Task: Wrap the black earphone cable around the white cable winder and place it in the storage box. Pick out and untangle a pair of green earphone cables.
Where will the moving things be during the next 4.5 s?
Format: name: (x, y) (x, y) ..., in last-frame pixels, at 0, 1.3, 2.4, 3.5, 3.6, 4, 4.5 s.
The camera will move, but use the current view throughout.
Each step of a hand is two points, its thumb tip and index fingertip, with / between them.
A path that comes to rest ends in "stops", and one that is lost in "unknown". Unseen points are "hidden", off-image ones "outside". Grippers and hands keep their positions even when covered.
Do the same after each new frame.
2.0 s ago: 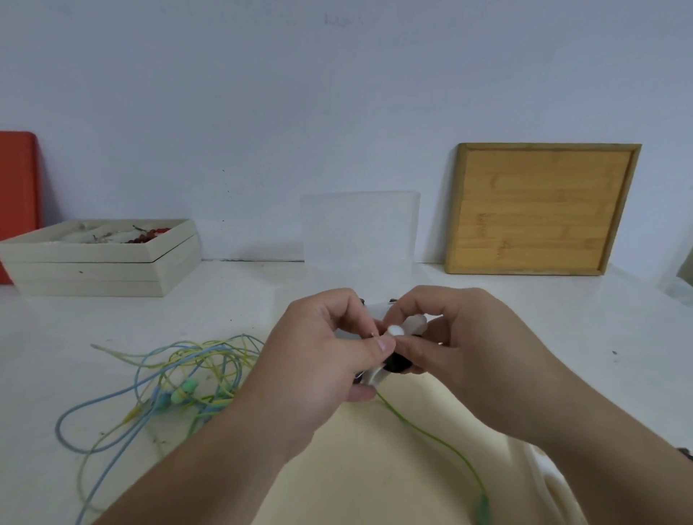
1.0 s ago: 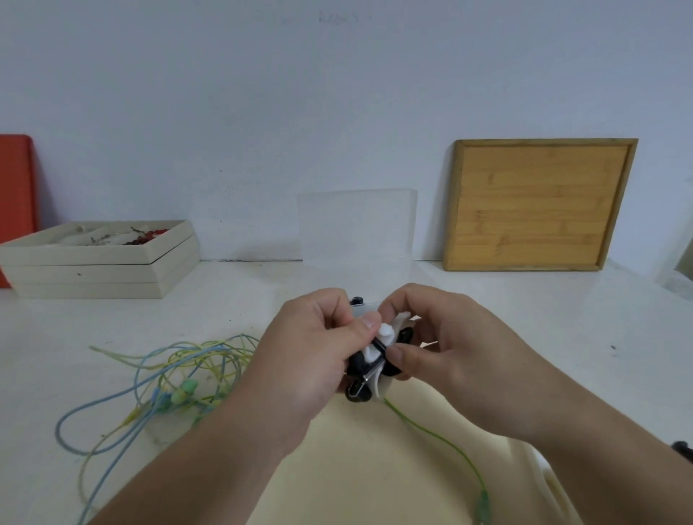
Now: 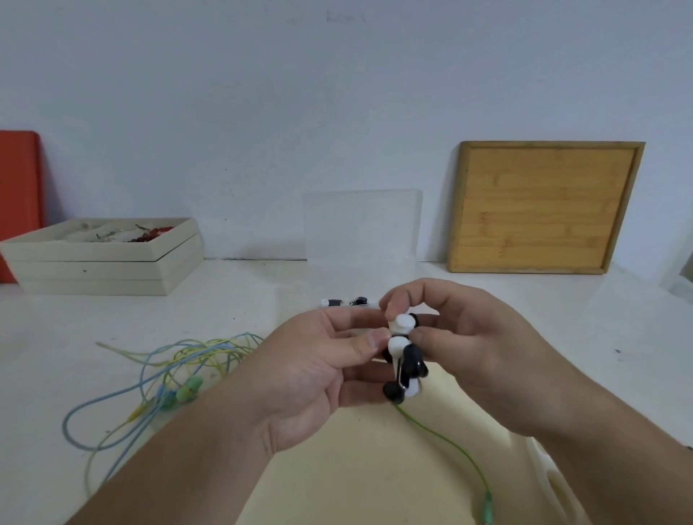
black earphones wound on white winder: (404, 357) (413, 290) (410, 317) stops
green earphones: (426, 430) (426, 430) (426, 430) (344, 345) (362, 341) (340, 361) (413, 276)
tangle of blue and green earphones: (169, 390) (169, 390) (169, 390) (239, 425) (251, 425) (261, 409) (233, 396)
clear plastic storage box: (362, 277) (362, 277) (390, 300) (359, 309) stops
left hand: (392, 336)/(410, 329) (403, 291)/(409, 292) (353, 267)/(358, 270) (291, 351)/(307, 359) (302, 347)/(318, 353) (318, 317)/(320, 314) (236, 359)/(249, 322)
right hand: (408, 336)/(391, 329) (496, 299)/(483, 289) (449, 305)/(437, 296) (468, 326)/(437, 306) (439, 321)/(402, 305) (350, 371)/(329, 355) (503, 257)/(528, 292)

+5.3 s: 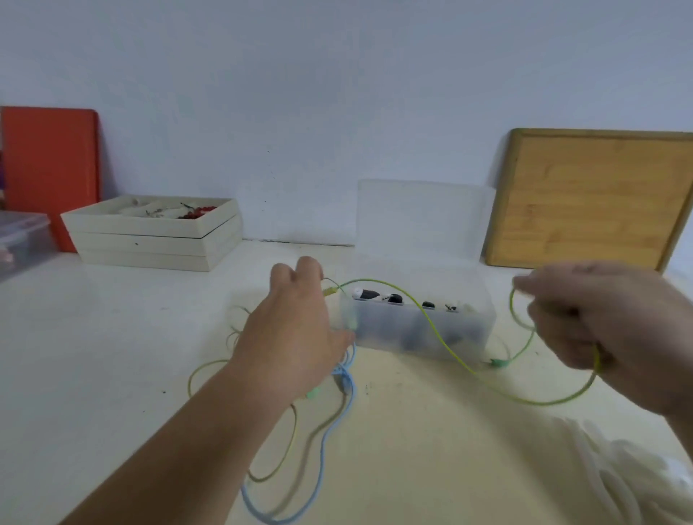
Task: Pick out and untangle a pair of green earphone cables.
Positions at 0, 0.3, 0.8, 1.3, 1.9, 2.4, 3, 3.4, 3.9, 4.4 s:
green earphones: (520, 398) (436, 329) (417, 301) (509, 299) (521, 323) (514, 313) (512, 327) (511, 310) (511, 334) (508, 333)
tangle of blue and green earphones: (314, 401) (309, 391) (330, 396) (331, 382) (311, 373) (345, 391) (321, 350) (307, 344) (356, 386) (361, 391)
left hand: (354, 323)/(324, 271) (330, 314)/(324, 309) (351, 271)/(365, 251) (337, 275)/(333, 295) (281, 294)/(250, 324) (392, 348)/(409, 322) (299, 244)/(309, 253) (250, 274)/(263, 251) (417, 328)/(417, 301) (418, 341)/(422, 341)
right hand: (512, 287)/(578, 305) (472, 342)/(498, 358) (418, 318)/(424, 248) (555, 224)/(512, 268) (538, 255)/(530, 274) (540, 296)/(497, 259) (462, 313)/(473, 330) (508, 276)/(515, 307) (463, 288)/(469, 313) (467, 286)/(476, 312)

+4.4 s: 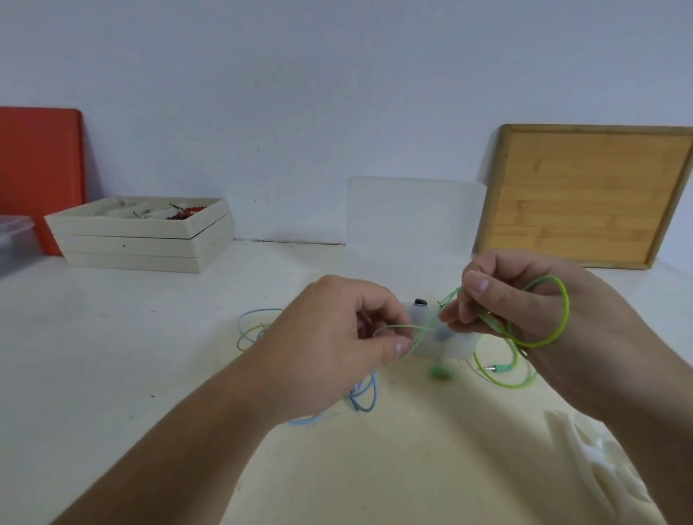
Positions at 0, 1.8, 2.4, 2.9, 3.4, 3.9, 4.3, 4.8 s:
green earphones: (498, 328) hidden hidden hidden hidden (496, 342) (507, 375) (495, 291)
tangle of blue and green earphones: (352, 390) hidden (314, 408) (318, 407) (334, 406) stops

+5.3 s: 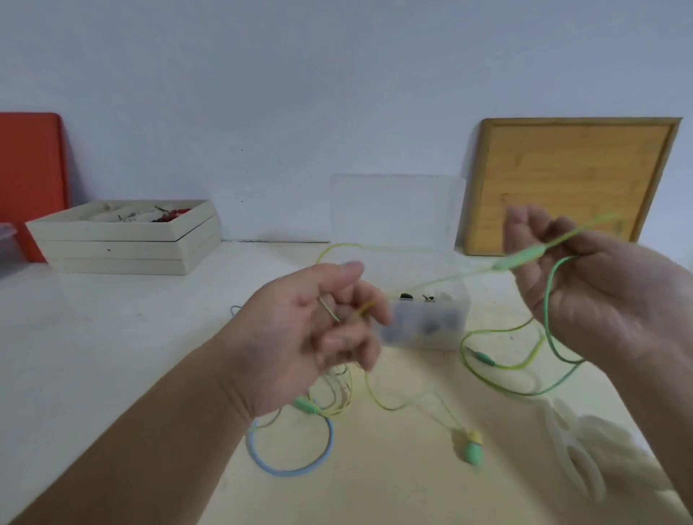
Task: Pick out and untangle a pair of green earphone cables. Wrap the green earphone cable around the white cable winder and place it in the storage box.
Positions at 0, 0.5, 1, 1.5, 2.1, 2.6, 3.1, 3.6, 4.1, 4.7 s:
green earphones: (509, 298) (453, 363) (489, 304) (490, 301) (557, 348) (594, 305) (576, 297) (498, 345) (477, 335) (479, 350)
white cable winder: hidden hidden hidden hidden hidden (673, 456) (602, 423) (397, 252) (420, 271) (440, 281)
left hand: (361, 267)/(389, 321) (368, 271)/(383, 286) (358, 285)/(359, 298) (302, 258)/(319, 271) (490, 278)/(464, 301) (638, 430)/(608, 408) (611, 465)/(615, 402) (401, 262)/(402, 243) (417, 274)/(421, 259) (445, 293)/(445, 243)
right hand: (555, 219)/(540, 214) (495, 323)/(442, 215) (531, 206)/(523, 256) (517, 246)/(518, 274) (518, 291)/(520, 313) (643, 199)/(616, 198) (631, 197)/(603, 188) (456, 290)/(464, 320) (443, 280)/(456, 306) (447, 266)/(452, 292)

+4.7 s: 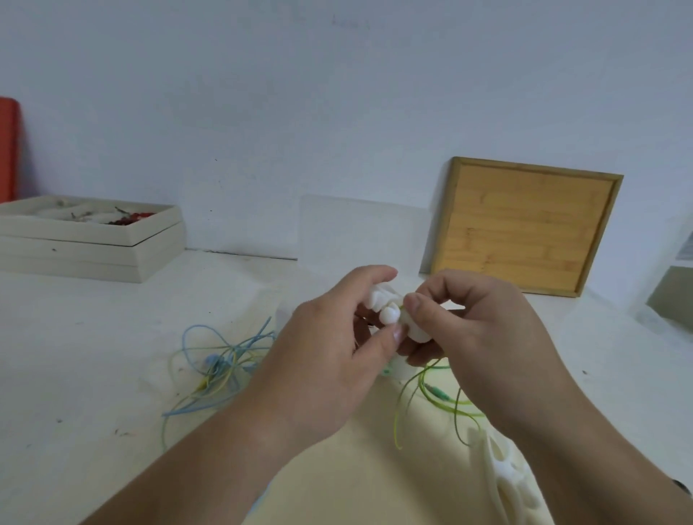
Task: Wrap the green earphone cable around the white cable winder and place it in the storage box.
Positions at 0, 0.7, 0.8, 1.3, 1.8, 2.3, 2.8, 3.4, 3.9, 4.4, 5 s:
green earphones: (431, 384) (434, 381) (437, 382) (438, 375) (448, 375) (379, 324) (444, 363) (382, 308) (389, 319) (448, 365) (377, 304)
white cable winder: (397, 312) (398, 332) (405, 342) (393, 335) (415, 343) (361, 291) (403, 341) (377, 292) (379, 311) (431, 347) (365, 287)
left hand: (402, 323)/(406, 274) (399, 332)/(398, 327) (402, 342)/(404, 339) (375, 332)/(395, 326) (403, 348)/(421, 330) (349, 298)/(360, 282) (387, 346)/(408, 335) (379, 304)/(377, 284) (367, 321)/(387, 305) (416, 361)/(426, 339) (359, 297)/(365, 279)
right hand: (406, 297)/(409, 323) (408, 298)/(415, 332) (416, 293)/(425, 330) (433, 294)/(448, 324) (444, 292)/(448, 311) (383, 343)/(385, 381) (438, 291)/(436, 326) (387, 329)/(383, 375) (397, 336)/(401, 373) (444, 287)/(440, 317) (399, 345)/(400, 386)

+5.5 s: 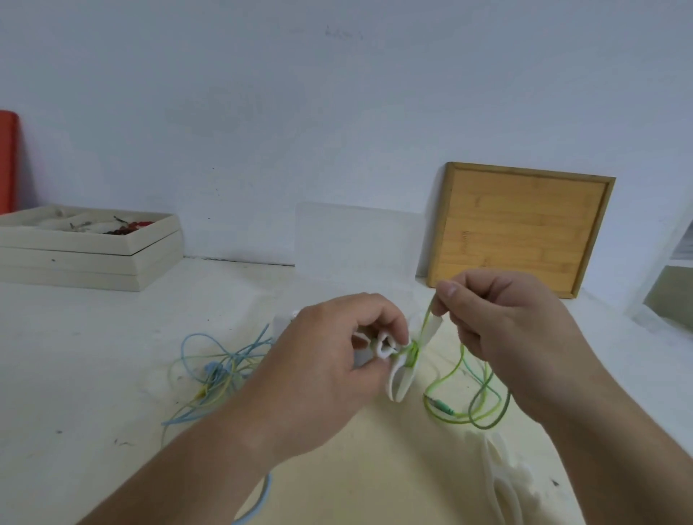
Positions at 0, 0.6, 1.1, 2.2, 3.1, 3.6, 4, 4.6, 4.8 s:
green earphones: (439, 373) (375, 313) (418, 363) (368, 310) (386, 327) (420, 351) (370, 309) (378, 321) (393, 328)
white cable winder: (405, 351) (361, 294) (380, 334) (357, 301) (377, 318) (407, 341) (361, 305) (369, 314) (380, 321)
left hand: (386, 357)/(406, 346) (355, 307)/(358, 285) (362, 340)/(386, 332) (351, 313)/(358, 297) (359, 333)/(380, 318) (398, 358)/(406, 334) (356, 318)/(362, 295) (358, 332)/(369, 310) (363, 338)/(385, 319)
right hand: (438, 283)/(436, 319) (387, 363)/(378, 389) (407, 326)/(411, 342) (377, 349)/(366, 380) (373, 367)/(395, 391) (430, 286)/(427, 309) (387, 354)/(381, 392) (376, 359)/(388, 405) (414, 316)/(411, 351)

